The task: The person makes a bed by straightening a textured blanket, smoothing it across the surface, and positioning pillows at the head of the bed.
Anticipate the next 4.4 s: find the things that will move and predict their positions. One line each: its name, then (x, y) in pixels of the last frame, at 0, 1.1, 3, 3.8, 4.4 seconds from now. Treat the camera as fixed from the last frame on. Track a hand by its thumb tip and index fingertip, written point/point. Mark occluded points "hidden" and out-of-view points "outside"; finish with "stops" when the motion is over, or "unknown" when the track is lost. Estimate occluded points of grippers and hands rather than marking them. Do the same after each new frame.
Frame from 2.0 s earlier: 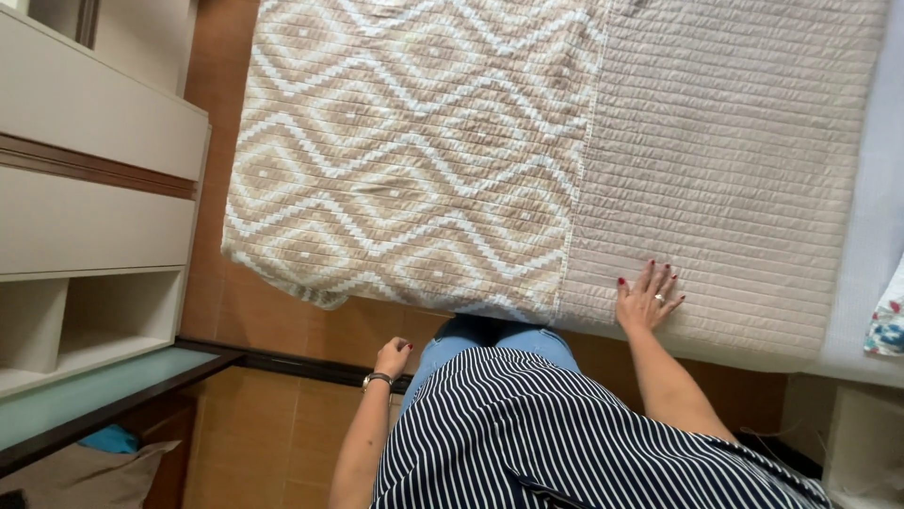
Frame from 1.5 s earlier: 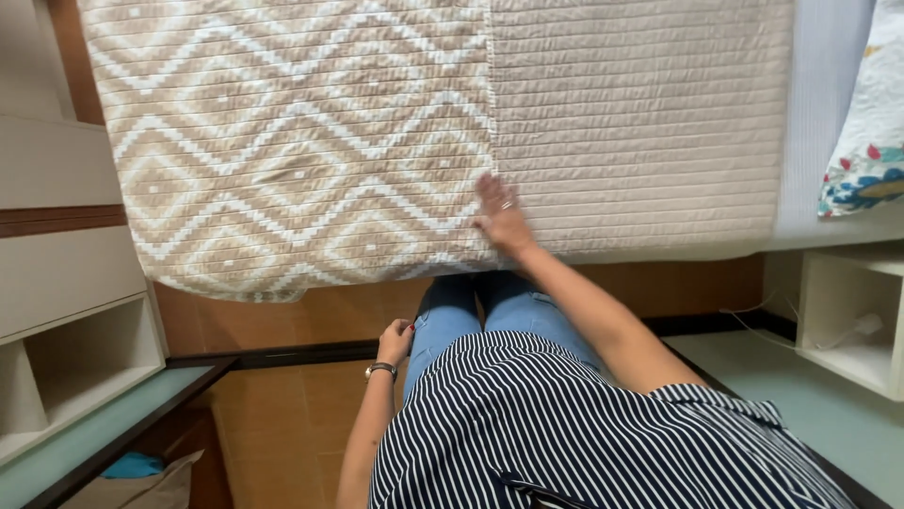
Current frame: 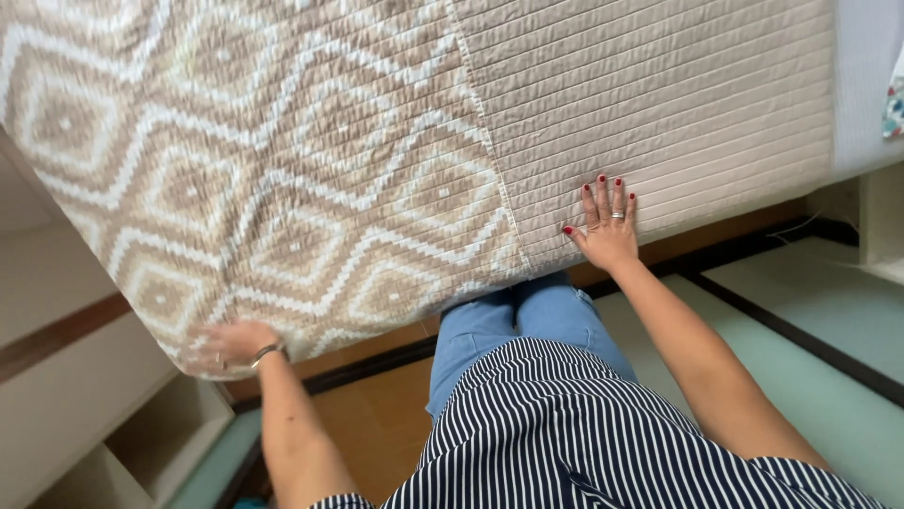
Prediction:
beige quilted blanket with diamond pattern: (424, 141) (407, 120) outside outside (556, 13)
left hand: (239, 301)/(198, 312) (204, 288)/(176, 309) (528, 257)/(495, 196) (516, 264)/(485, 199) (516, 267)/(494, 198)
right hand: (565, 231)/(585, 187) (554, 243)/(580, 208) (635, 180)/(626, 138) (727, 152)/(763, 103) (673, 212)/(692, 163)

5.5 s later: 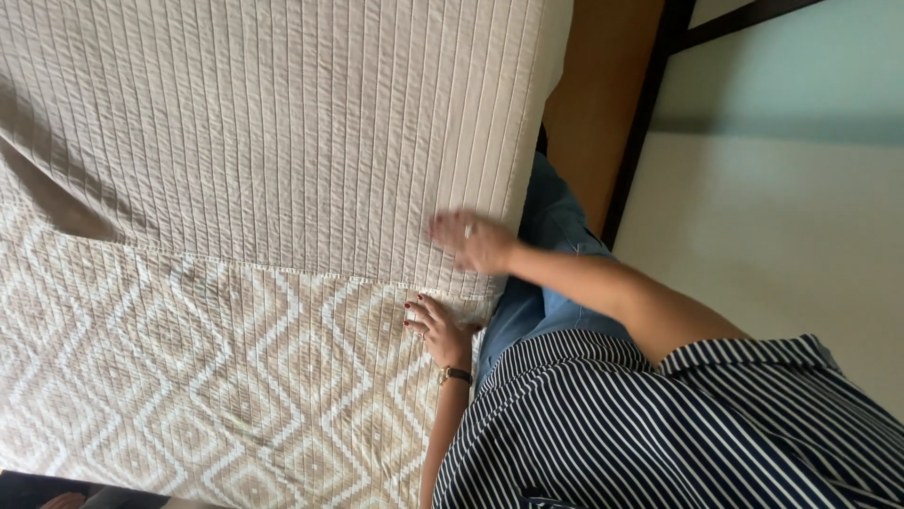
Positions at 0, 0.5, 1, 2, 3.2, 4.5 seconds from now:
beige quilted blanket with diamond pattern: (254, 233) (266, 235) (271, 216) (279, 220) (305, 263) (275, 251)
left hand: (480, 331)/(423, 295) (480, 330)/(438, 287) (479, 330)/(436, 285) (520, 235)/(482, 186) (478, 284)/(461, 267) (450, 274)/(444, 286)
right hand: (446, 253)/(432, 212) (476, 110)/(465, 54) (486, 223)/(449, 189) (428, 163)/(384, 135) (443, 260)/(418, 230) (371, 106)/(363, 47)

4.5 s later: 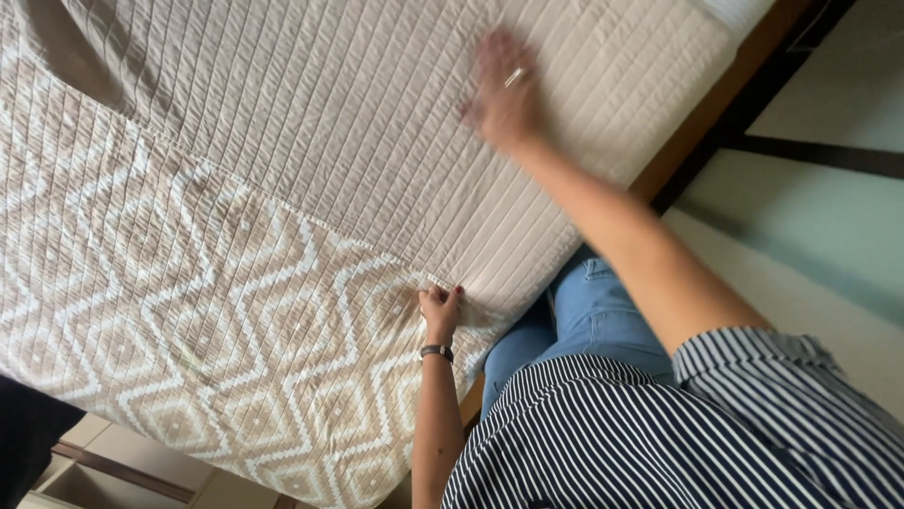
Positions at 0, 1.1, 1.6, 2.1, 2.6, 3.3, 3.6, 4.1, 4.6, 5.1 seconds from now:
beige quilted blanket with diamond pattern: (297, 205) (273, 189) (274, 194) (284, 203) (309, 216) (320, 220) (308, 224) (312, 208) (307, 204) (319, 194)
left hand: (458, 286)/(447, 295) (453, 298)/(442, 312) (455, 291)/(445, 303) (424, 278)/(434, 286) (440, 283)/(432, 292) (444, 292)/(435, 308) (442, 290)/(438, 303) (441, 287)/(436, 301) (444, 288)/(435, 302) (449, 287)/(447, 303)
right hand: (469, 103)/(494, 42) (352, 184)/(294, 175) outside (464, 324)/(443, 288) (566, 153)/(614, 109) (603, 149)/(630, 104) (478, 308)/(472, 267) (545, 84)/(550, 15) (451, 197)/(440, 156) outside

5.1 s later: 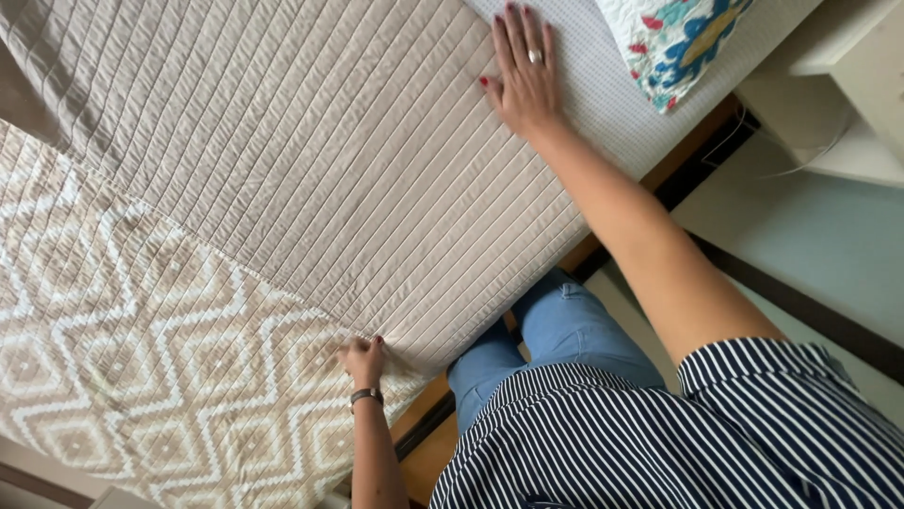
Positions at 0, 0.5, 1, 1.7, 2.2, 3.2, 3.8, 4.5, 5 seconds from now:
beige quilted blanket with diamond pattern: (261, 247) (254, 263) (228, 270) (235, 247) (239, 238) (241, 212) (232, 207) (246, 214) (248, 229)
left hand: (383, 332)/(379, 347) (516, 196)/(503, 148) (270, 256)/(233, 252) (394, 83)/(362, 48) (177, 221)/(148, 221) (162, 159)/(129, 157) (385, 101)/(356, 75) (221, 235)/(199, 236) (460, 158)/(421, 120)
right hand: (480, 73)/(493, 15) (495, 105)/(505, 49) (481, 112)/(494, 61) (491, 117)/(503, 66) (493, 109)/(505, 59) (493, 121)/(505, 70) (490, 111)/(503, 62) (494, 108)/(504, 59) (499, 108)/(509, 55)

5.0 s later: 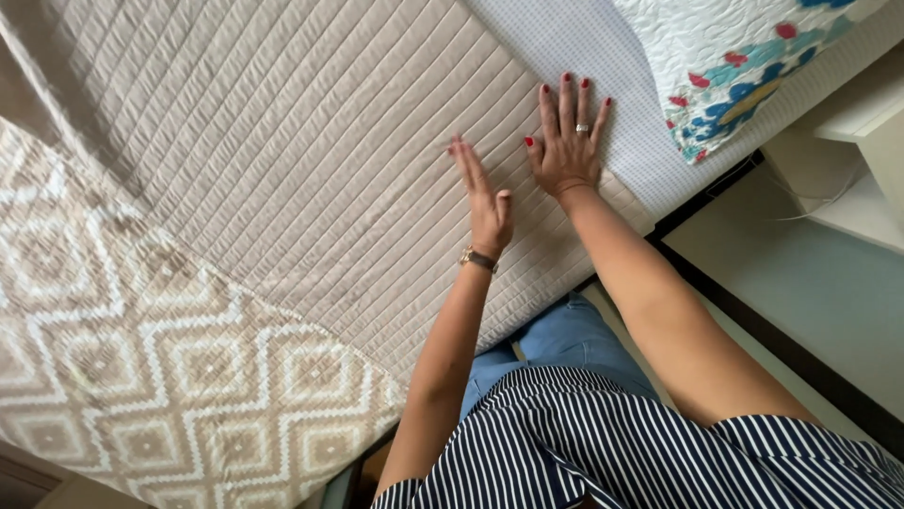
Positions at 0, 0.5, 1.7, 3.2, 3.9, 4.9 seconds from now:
beige quilted blanket with diamond pattern: (261, 247) (268, 277) (285, 311) (274, 288) (271, 257) (276, 257)
left hand: (489, 194)/(449, 147) (287, 326)/(250, 327) (399, 352)/(358, 339) (409, 367)/(350, 339) (415, 368)/(350, 343) (418, 364)/(357, 334)
right hand: (527, 139)/(544, 86) (529, 140)/(544, 88) (537, 259)/(553, 221) (549, 264)/(580, 227) (521, 202)/(534, 145) (611, 238)/(604, 189)

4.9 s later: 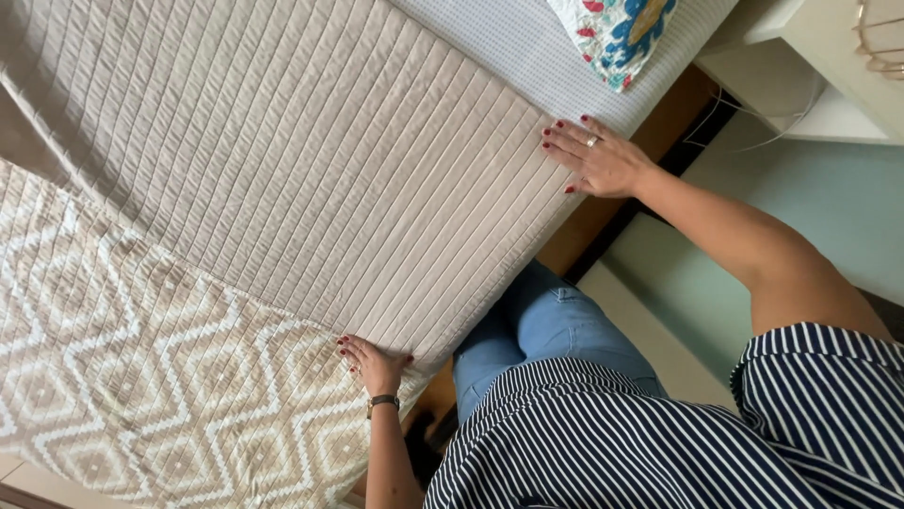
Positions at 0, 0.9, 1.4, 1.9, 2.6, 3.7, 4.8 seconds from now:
beige quilted blanket with diamond pattern: (247, 262) (262, 294) (279, 352) (292, 362) (274, 329) (289, 338) (274, 437)
left hand: (413, 357)/(349, 335) (421, 352)/(349, 338) (399, 397)/(359, 377) (358, 438)/(330, 433) (355, 321)/(354, 330) (364, 451)/(376, 463) outside
right hand: (556, 187)/(538, 141) (469, 181)/(488, 128) (412, 360)/(387, 323) (411, 380)/(394, 349) (443, 361)/(446, 361) (429, 394)/(399, 368) (274, 438)/(248, 435)

